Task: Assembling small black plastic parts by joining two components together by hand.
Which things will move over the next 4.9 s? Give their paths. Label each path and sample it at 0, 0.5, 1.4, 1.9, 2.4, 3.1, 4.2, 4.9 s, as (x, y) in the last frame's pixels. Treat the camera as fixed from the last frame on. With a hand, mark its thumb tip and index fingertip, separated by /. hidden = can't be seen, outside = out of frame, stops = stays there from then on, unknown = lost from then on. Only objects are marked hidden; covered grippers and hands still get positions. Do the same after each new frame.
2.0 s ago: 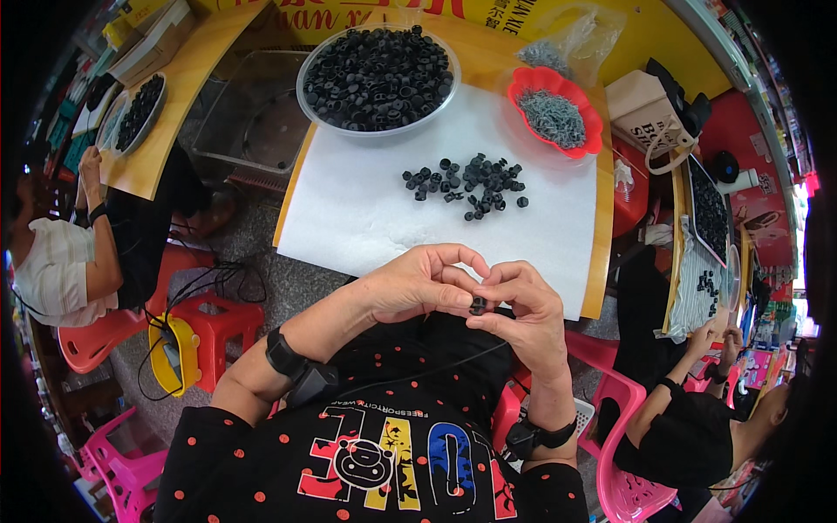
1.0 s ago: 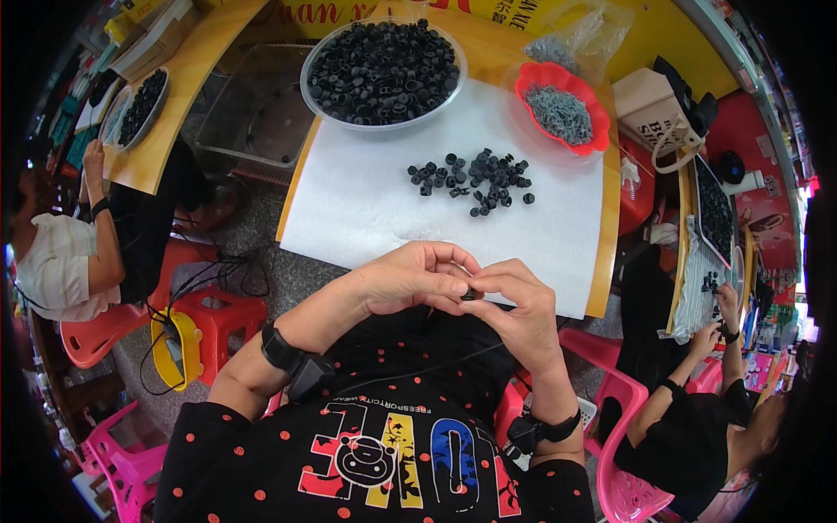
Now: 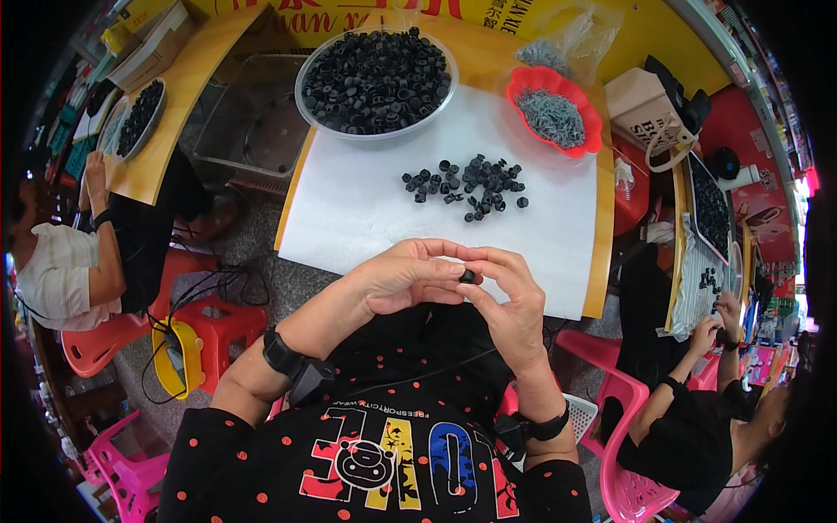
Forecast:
small black plastic cap: (467, 276) (470, 272) (467, 270) (454, 248) (470, 246) (482, 245) (487, 262) (489, 274)
left hand: (459, 261)/(471, 252) (460, 263)/(467, 254) (461, 255)/(466, 244) (439, 237)/(454, 225) (453, 237)/(467, 217) (469, 242)/(477, 229) (465, 233)/(484, 243) (475, 287)/(492, 263)
right hand: (464, 283)/(470, 261) (459, 282)/(466, 262) (461, 275)/(469, 259) outside (509, 412)/(515, 390) (480, 254)/(489, 233) (480, 271)/(494, 256) (486, 286)/(495, 267)

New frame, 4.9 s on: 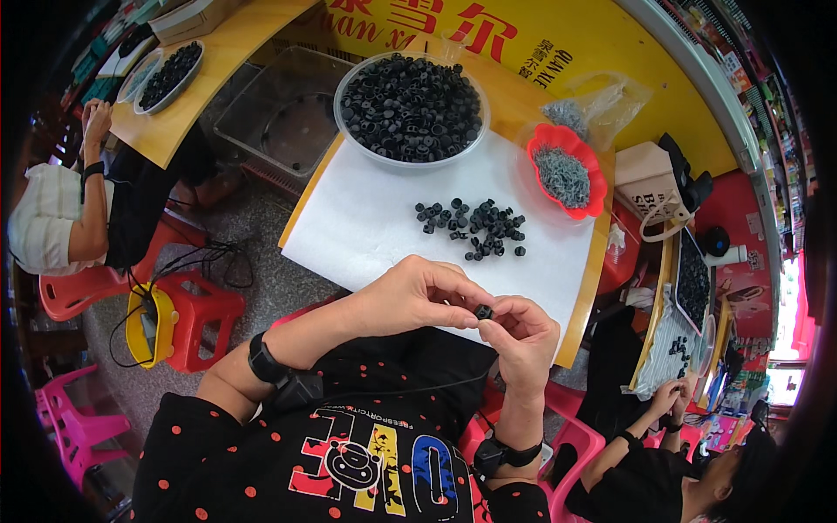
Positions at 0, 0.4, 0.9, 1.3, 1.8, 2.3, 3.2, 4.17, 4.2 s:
left hand: (469, 322)/(488, 304) (466, 325)/(484, 307) (469, 315)/(477, 301) (467, 313)/(474, 300) (463, 308)/(478, 287) (466, 313)/(479, 287) (462, 308)/(479, 296) stops

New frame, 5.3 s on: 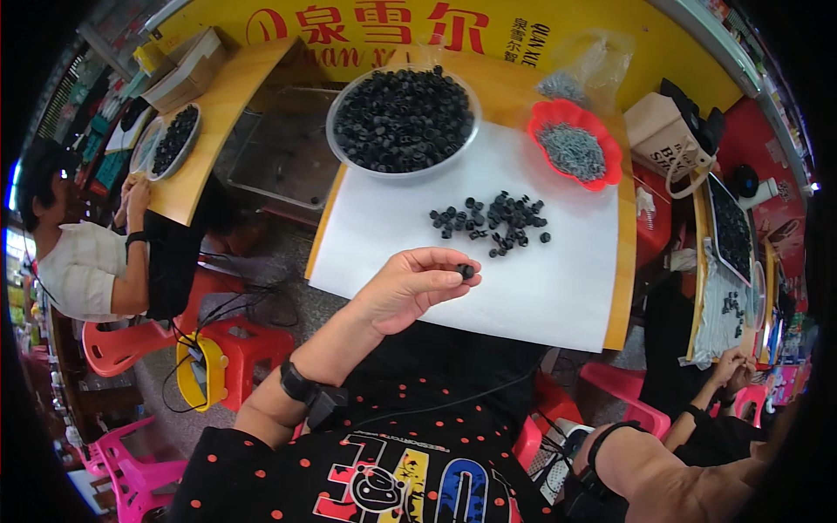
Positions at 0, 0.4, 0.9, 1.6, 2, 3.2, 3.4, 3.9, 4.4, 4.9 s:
small black plastic cap: (466, 272) (462, 267) (468, 268) (488, 304) (501, 301) (650, 291) (674, 315) (683, 317) (692, 333) (696, 357)
left hand: (452, 273)/(464, 258) (447, 262)/(457, 248) (450, 266)/(465, 250) (467, 289)/(488, 285) (485, 300)/(501, 285) (430, 265)/(441, 268) (431, 256)/(443, 261) (432, 249)/(442, 254) stops
right hand: (654, 483)/(670, 472) (665, 478)/(684, 465) (633, 341)/(649, 300) (491, 314)/(501, 293) (497, 313)/(512, 294) (652, 297)/(650, 292) (676, 317)/(669, 315) (684, 319)/(678, 317) (690, 330)/(692, 337) (693, 352)/(701, 367)

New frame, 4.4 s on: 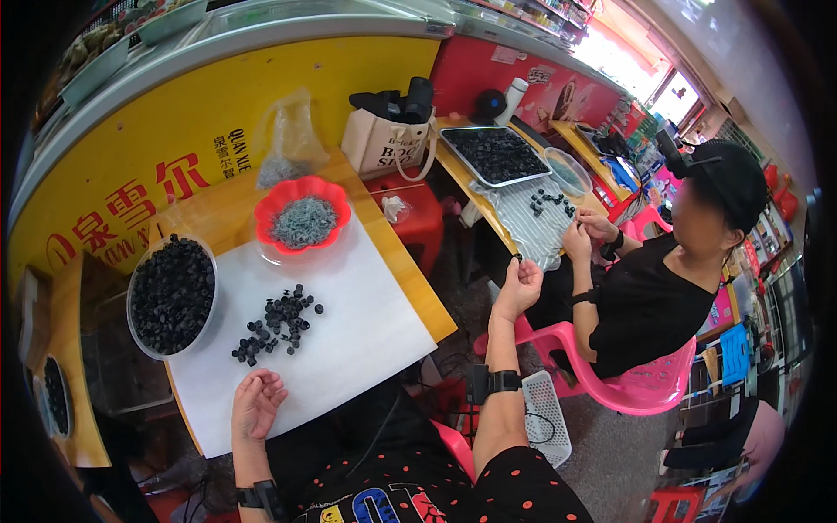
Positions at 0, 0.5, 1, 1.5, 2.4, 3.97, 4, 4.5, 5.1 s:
small black plastic cap: (518, 258) (540, 268) (548, 272) (548, 271) hidden hidden hidden hidden hidden
small black plastic cap: (318, 309) (318, 309) (318, 309) (318, 309) (318, 309) (318, 309) (318, 309) (326, 307) (310, 359)
left hand: (256, 375)/(264, 370) (255, 375)/(263, 369) (255, 375)/(262, 367) (256, 375)/(263, 367) (253, 376)/(260, 368) (261, 374)/(272, 363) (256, 375)/(267, 365) (265, 373)/(275, 364) (302, 359)/(308, 351)
right hand: (514, 257)/(521, 259) (533, 268)/(552, 269) (541, 271)/(555, 273) (542, 268)/(556, 271) (536, 271)/(544, 269) (394, 414)/(369, 445) (331, 390)/(333, 404) (328, 313)/(324, 299) (312, 366)/(302, 348)

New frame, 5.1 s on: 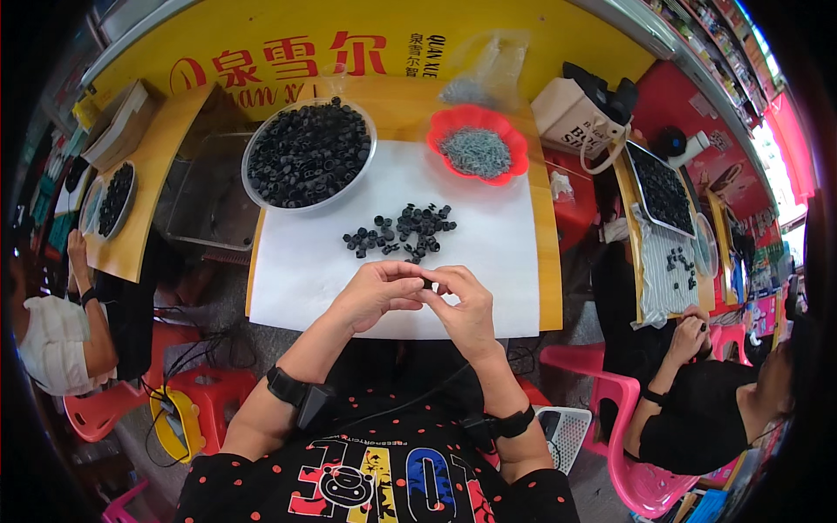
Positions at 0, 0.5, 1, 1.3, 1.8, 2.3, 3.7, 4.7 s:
small black plastic cap: hidden hidden (529, 292) (529, 292) (500, 291) (439, 300) (441, 309) (432, 320)
small black plastic cap: (428, 282) (419, 283) (384, 274) stops
left hand: (418, 278)/(425, 274) (414, 277)/(416, 271) (372, 283)/(375, 269) (364, 277)/(368, 264) (443, 297)/(450, 291) (430, 293)/(435, 289) (441, 320)/(454, 296) (423, 310)/(432, 308)
right hand: (424, 290)/(427, 268) (430, 295)/(435, 277) (468, 295)/(474, 270) (542, 293)/(541, 282) (498, 300)/(504, 283) (435, 309)/(442, 299) (449, 306)/(449, 300) (426, 321)/(434, 314)

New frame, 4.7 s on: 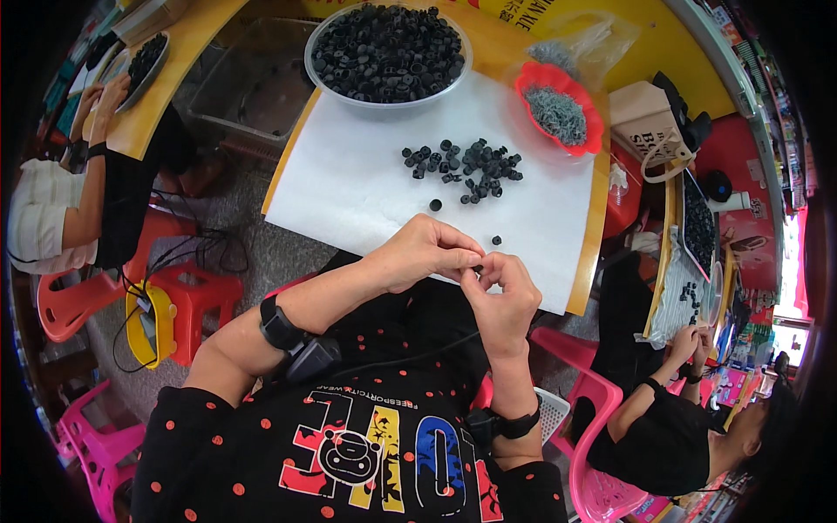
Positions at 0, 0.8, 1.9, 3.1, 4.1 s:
small black plastic cap: (477, 268) (484, 243) (484, 242) (480, 240) (469, 245)
left hand: (473, 255)/(480, 255) (472, 253)/(488, 233) (477, 226)/(482, 227) (474, 232)/(491, 228) (454, 229)/(474, 230)
right hand: (470, 267)/(483, 262) (480, 253)/(493, 228) (476, 244)/(492, 239) (499, 260)/(511, 245) (489, 269)/(505, 255)

